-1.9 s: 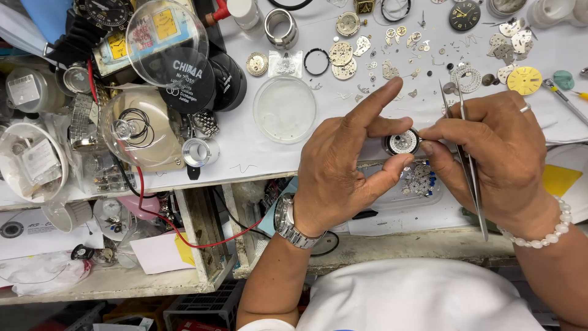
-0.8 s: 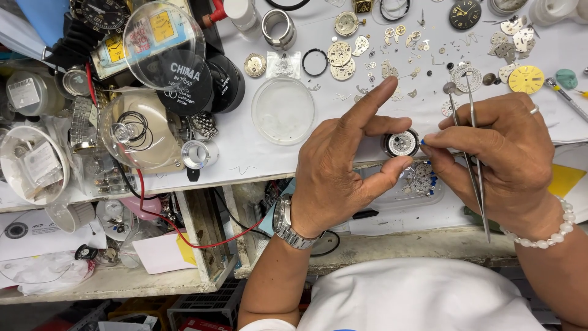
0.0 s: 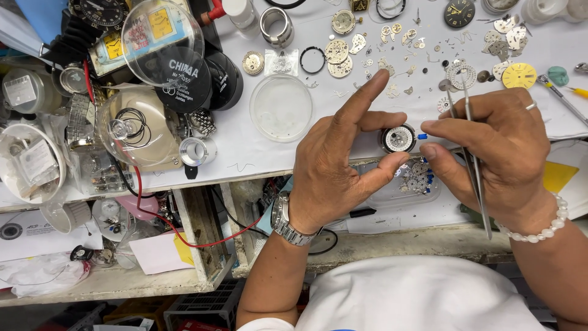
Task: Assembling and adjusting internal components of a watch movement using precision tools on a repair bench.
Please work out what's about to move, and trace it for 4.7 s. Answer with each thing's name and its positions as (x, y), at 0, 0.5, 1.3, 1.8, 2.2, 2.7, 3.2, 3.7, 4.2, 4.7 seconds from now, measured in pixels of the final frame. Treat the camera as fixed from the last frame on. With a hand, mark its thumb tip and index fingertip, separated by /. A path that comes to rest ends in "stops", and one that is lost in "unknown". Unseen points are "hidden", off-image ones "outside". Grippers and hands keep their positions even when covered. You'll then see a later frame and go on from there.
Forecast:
round watch movement with black rim and blue-tipped stem: (398, 139) (397, 141) (402, 152) stops
long steel tweezers: (471, 162) (471, 163) (473, 165) (476, 173) stops
left hand: (408, 151)/(376, 83) (410, 156)/(382, 96) (412, 168)/(397, 120) (412, 169)/(401, 122) stops
right hand: (424, 140)/(426, 124) (428, 141)/(423, 125) (422, 144)/(433, 141) (427, 148)/(431, 140) (421, 156)/(428, 141) (422, 147)/(428, 141) (426, 146)/(432, 136) (425, 141)/(433, 139) (424, 144)/(434, 140) (428, 146)/(431, 136)

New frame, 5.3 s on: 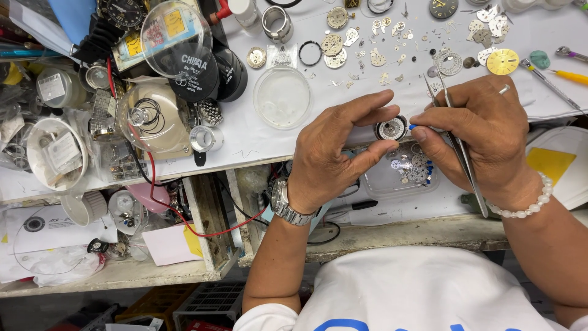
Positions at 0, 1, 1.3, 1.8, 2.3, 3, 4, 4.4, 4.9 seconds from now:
round watch movement with black rim and blue-tipped stem: (391, 128) (392, 128) (392, 127) (390, 129) (392, 128) (388, 119) (392, 116) stops
long steel tweezers: (459, 146) (459, 145) (458, 145) (461, 145) (458, 146) (467, 144) (449, 140) (448, 139) (457, 135)
left hand: (399, 143)/(384, 99) (399, 144)/(386, 100) (399, 142)/(386, 98) (398, 143)/(384, 99) (399, 144)/(386, 100) (399, 133)/(379, 88) (398, 127)/(384, 120) stops
right hand: (417, 123)/(417, 116) (416, 124)/(417, 114) (417, 123)/(418, 116) (414, 128)/(419, 117) (415, 125)/(417, 116) (427, 120)/(426, 108) (419, 110)/(405, 111) (425, 103)/(404, 111) (431, 101)/(410, 108)

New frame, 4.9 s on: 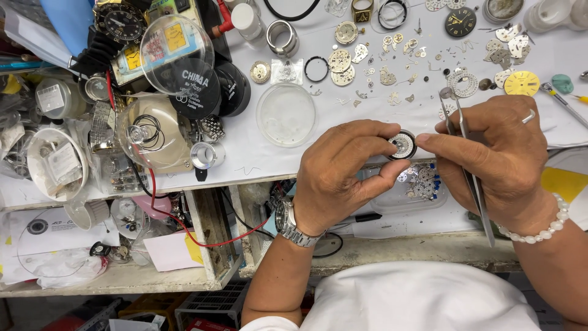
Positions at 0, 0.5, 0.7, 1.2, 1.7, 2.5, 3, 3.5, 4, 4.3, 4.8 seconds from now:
left hand: (406, 160)/(394, 149) (407, 159)/(394, 150) (407, 159)/(392, 148) (407, 160)/(390, 147) (405, 160)/(393, 147) (407, 158)/(392, 138) (408, 165)/(390, 137) stops
right hand: (443, 130)/(419, 137) (426, 142)/(424, 129) (426, 141)/(425, 134) (423, 145)/(429, 132) (430, 142)/(425, 131) (420, 148)/(423, 133) (418, 146)/(425, 146) (420, 155)/(425, 139) (423, 151)/(431, 137) (424, 148)/(428, 137) (426, 147)/(427, 138)

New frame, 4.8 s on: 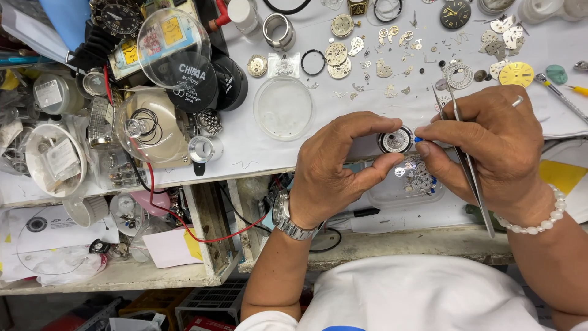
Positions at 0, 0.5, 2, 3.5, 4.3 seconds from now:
long steel tweezers: (464, 161) (463, 160) (474, 154) (484, 195) (484, 195)
left hand: (403, 154)/(385, 124) (403, 153)/(385, 123) (410, 153)/(383, 115) (413, 147)/(378, 111) (413, 149)/(378, 110)
right hand: (421, 139)/(422, 129) (423, 136)/(421, 128) (439, 134)/(438, 106) (428, 158)/(428, 152) (428, 158)/(429, 152)

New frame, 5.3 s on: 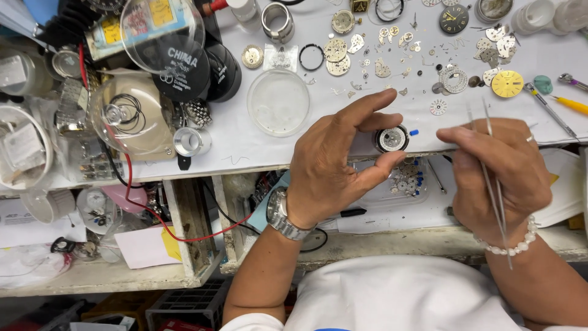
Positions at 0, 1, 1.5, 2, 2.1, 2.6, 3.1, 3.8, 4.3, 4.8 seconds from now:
long steel tweezers: (493, 184) (460, 176) (458, 177) (461, 176) (460, 177) (457, 176) (455, 175) (461, 176) (456, 176) (456, 176)
left hand: (403, 149)/(385, 100) (396, 159)/(385, 108) (399, 159)/(387, 111) (400, 163)/(387, 111) (398, 163)/(388, 112) (398, 161)/(388, 112) (404, 158)/(384, 101) (405, 157)/(378, 89) (407, 159)/(370, 83) (406, 155)/(375, 85)
right hand: (465, 145)/(458, 138) (419, 142)/(425, 137) (418, 146)/(419, 138) (421, 144)/(428, 143) (422, 146)/(426, 143) (422, 146)/(423, 137) (416, 142)/(418, 132) (418, 148)/(427, 133) (417, 143)/(419, 136) (421, 142)/(420, 139)

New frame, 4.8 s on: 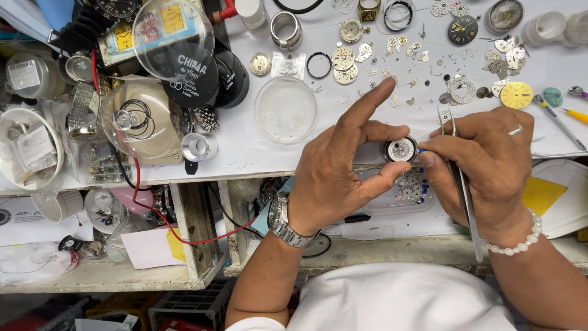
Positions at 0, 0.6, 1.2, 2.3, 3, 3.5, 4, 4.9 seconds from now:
left hand: (411, 162)/(381, 93) (411, 164)/(387, 93) (408, 164)/(388, 95) (409, 164)/(392, 98) stops

